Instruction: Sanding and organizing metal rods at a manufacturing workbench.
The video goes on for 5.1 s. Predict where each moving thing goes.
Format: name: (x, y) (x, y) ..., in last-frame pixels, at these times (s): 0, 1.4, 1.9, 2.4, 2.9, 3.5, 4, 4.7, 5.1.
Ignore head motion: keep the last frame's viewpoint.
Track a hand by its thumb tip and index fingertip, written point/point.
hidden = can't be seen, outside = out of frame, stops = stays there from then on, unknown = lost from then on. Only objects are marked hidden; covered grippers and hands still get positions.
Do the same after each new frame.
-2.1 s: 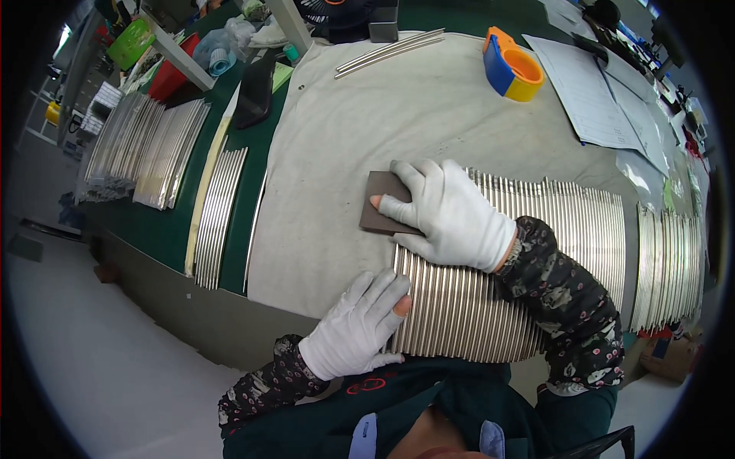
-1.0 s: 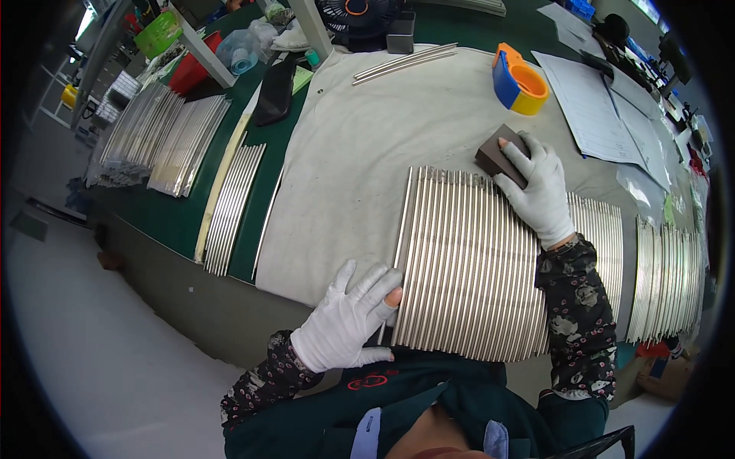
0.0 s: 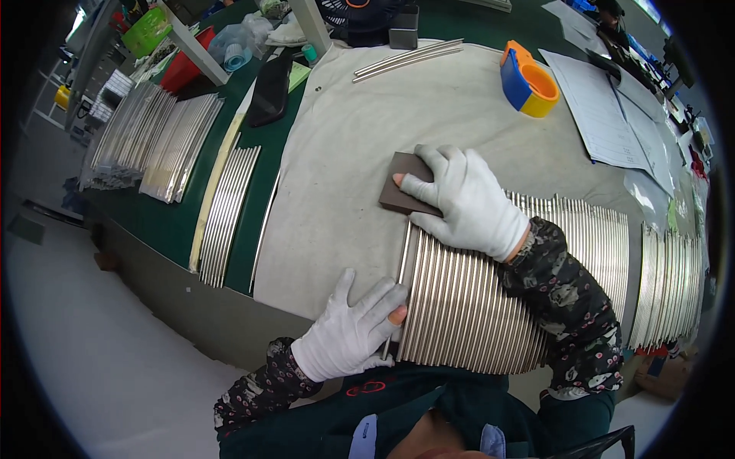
brown sanding block: (411, 185) (521, 158) (519, 158) (517, 155) (519, 157) (519, 157) (518, 157) (429, 218) (408, 218)
left hand: (386, 367)/(402, 310) (392, 375)/(413, 317) (388, 364)/(422, 307) (405, 384)/(442, 343) (399, 380)/(433, 340) (410, 381)/(438, 342) (409, 384)/(448, 344) (389, 359)/(401, 310) (390, 365)/(403, 319)
right hand: (422, 222)/(406, 182) (517, 180)/(523, 145) stops

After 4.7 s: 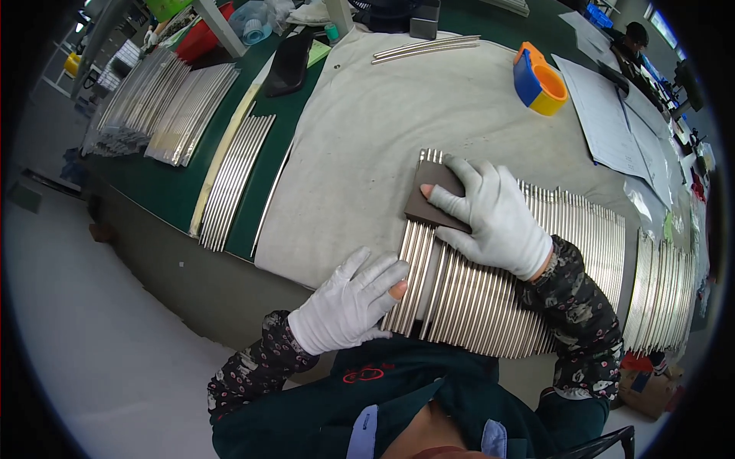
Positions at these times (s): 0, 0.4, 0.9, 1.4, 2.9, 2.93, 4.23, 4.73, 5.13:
brown sanding block: (438, 196) (416, 195) (442, 207) (412, 199) (414, 193) (407, 194) (541, 146) stops
batch of metal rods: (416, 243) (417, 250) (423, 251) (420, 249) (419, 248) (417, 250) (419, 237) (411, 234) (405, 232)
left hand: (384, 338)/(401, 288) (386, 345)/(403, 297) (387, 348)/(401, 299) (383, 342)/(401, 290) (380, 342)/(405, 291) (379, 340)/(403, 289) (392, 348)/(422, 286) (395, 354)/(433, 300) (443, 371)/(482, 330)
right hand: (446, 234)/(430, 189) (431, 235)/(413, 189) (452, 242)/(438, 200) (421, 237)/(409, 196) (420, 229)/(407, 190) (420, 229)/(406, 190) (535, 168)/(546, 134) stops

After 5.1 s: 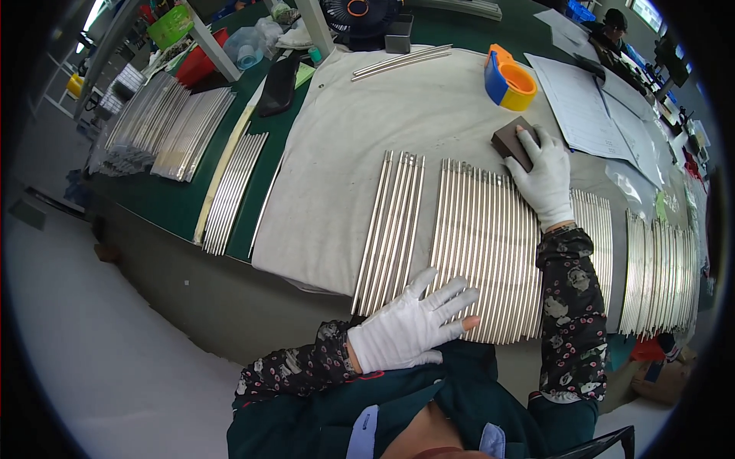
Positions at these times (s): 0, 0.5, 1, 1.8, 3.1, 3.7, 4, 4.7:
batch of metal rods: (392, 232) (393, 232) (411, 235) (415, 242) (430, 241) stops
silver metal rod: hidden hidden hidden hidden (387, 234) (395, 248) (421, 255) (442, 252)
left hand: (437, 365)/(472, 320) (402, 352)/(420, 297) (410, 340)/(416, 266) (426, 359)/(457, 318) (374, 303)/(380, 291) (382, 315)/(392, 305) (425, 324)/(449, 314) (438, 346)/(459, 329)
right hand: (512, 161)/(521, 128) (514, 158)/(522, 125) (514, 229)/(531, 171) (459, 340)/(484, 291) (455, 338)/(476, 295) (492, 340)/(509, 318) (497, 332)/(505, 327) (484, 341)/(497, 324)

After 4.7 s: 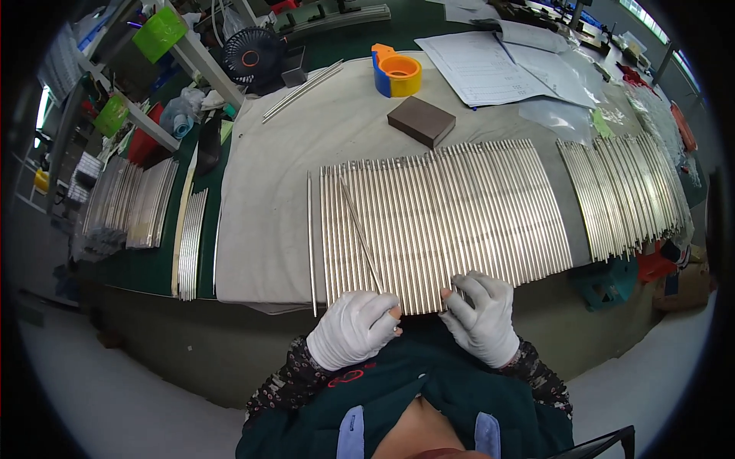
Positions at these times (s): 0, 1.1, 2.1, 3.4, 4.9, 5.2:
silver metal rod: (364, 243) (344, 241) (460, 229) (446, 234) (446, 242) (428, 275)
silver metal rod: hidden hidden hidden hidden (451, 240) (435, 279)
left hand: (396, 332)/(403, 309) (366, 330)/(367, 307) (426, 349)/(441, 332) (419, 344)/(447, 290) (415, 335)/(429, 285) (434, 273)/(447, 270)
right hand: (445, 316)/(446, 295) (381, 335)/(363, 303) (439, 320)/(444, 308) (455, 275)/(459, 246) (448, 311)/(458, 299) (424, 349)/(427, 333)

